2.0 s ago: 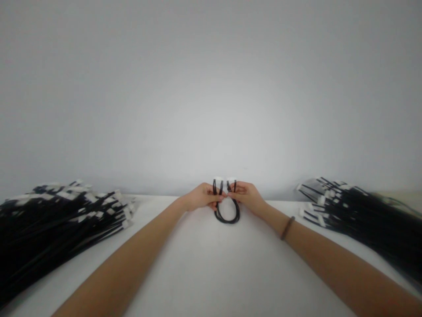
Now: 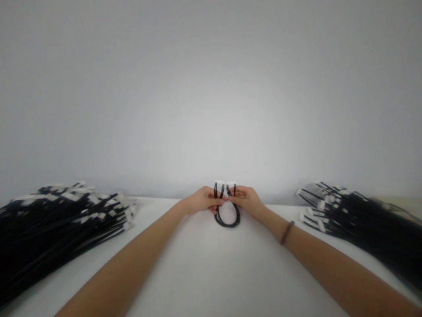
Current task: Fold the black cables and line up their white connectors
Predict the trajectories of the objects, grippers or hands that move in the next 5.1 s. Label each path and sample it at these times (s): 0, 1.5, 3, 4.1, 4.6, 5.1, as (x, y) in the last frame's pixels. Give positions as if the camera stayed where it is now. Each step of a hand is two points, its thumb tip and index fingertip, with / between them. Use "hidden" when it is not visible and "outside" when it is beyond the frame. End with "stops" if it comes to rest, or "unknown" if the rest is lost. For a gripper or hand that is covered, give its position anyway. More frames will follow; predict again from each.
black cable with white connectors: (228, 225) (228, 225) (232, 263) (225, 264) stops
left hand: (225, 203)/(228, 201) (226, 203)/(228, 202) (228, 197)/(232, 201) (222, 194)/(226, 196) stops

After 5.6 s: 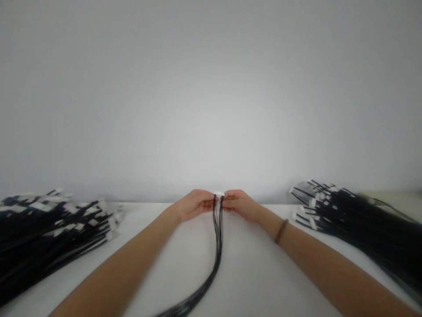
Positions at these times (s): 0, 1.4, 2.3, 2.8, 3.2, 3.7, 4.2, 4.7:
black cable with white connectors: (216, 264) (216, 269) (234, 261) (182, 194) (174, 204) (172, 207) (175, 211) (169, 186)
left hand: (214, 198)/(218, 200) (219, 202)/(220, 203) (216, 183)/(219, 191) (146, 143)/(146, 144) (140, 145)/(139, 144) (143, 152)/(142, 151) (148, 155)/(146, 153) (126, 166)/(126, 164)
right hand: (222, 204)/(223, 204) (221, 206)/(218, 203) (215, 209)/(216, 212) (197, 255)/(192, 267) (189, 271)/(184, 291) (189, 275)/(174, 284) (187, 285)/(171, 278) (210, 204)/(205, 193)

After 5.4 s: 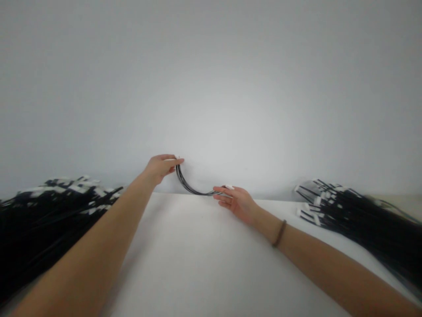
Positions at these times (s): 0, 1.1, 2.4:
black cable with white connectors: (194, 192) (212, 217) (214, 223)

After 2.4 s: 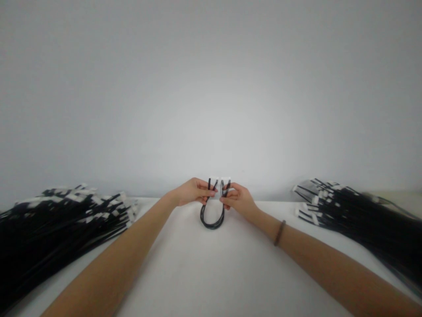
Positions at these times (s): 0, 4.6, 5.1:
black cable with white connectors: hidden (226, 226) (236, 222)
right hand: (222, 200)/(224, 191) (212, 276)/(210, 256) (207, 302)/(198, 290)

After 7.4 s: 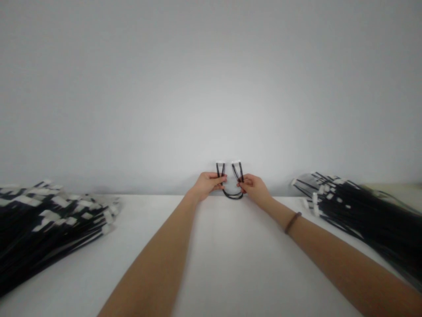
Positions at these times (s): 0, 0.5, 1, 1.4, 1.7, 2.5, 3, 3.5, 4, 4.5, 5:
black cable with white connectors: (233, 197) (234, 197) (233, 197) (234, 198) (234, 198) (248, 235) (196, 195) (200, 186) (228, 179) (231, 197) (232, 197)
left hand: (228, 178)/(228, 176) (228, 180)/(228, 177) (228, 180)/(228, 177) (227, 180)/(228, 177) (228, 177)/(228, 177) (241, 173)/(244, 181) (180, 150)/(185, 150) (174, 151)/(177, 148) (210, 157)/(215, 163) (229, 183)/(228, 193) (230, 182)/(230, 194)
right hand: (240, 184)/(239, 181) (239, 184)/(240, 183) (239, 185)/(240, 183) (239, 185)/(240, 184) (238, 184)/(239, 181) (233, 183)/(227, 190) (233, 213)/(221, 207) (240, 182)/(238, 175) (246, 172)/(241, 171) (239, 184)/(238, 190) (240, 183)/(239, 188)

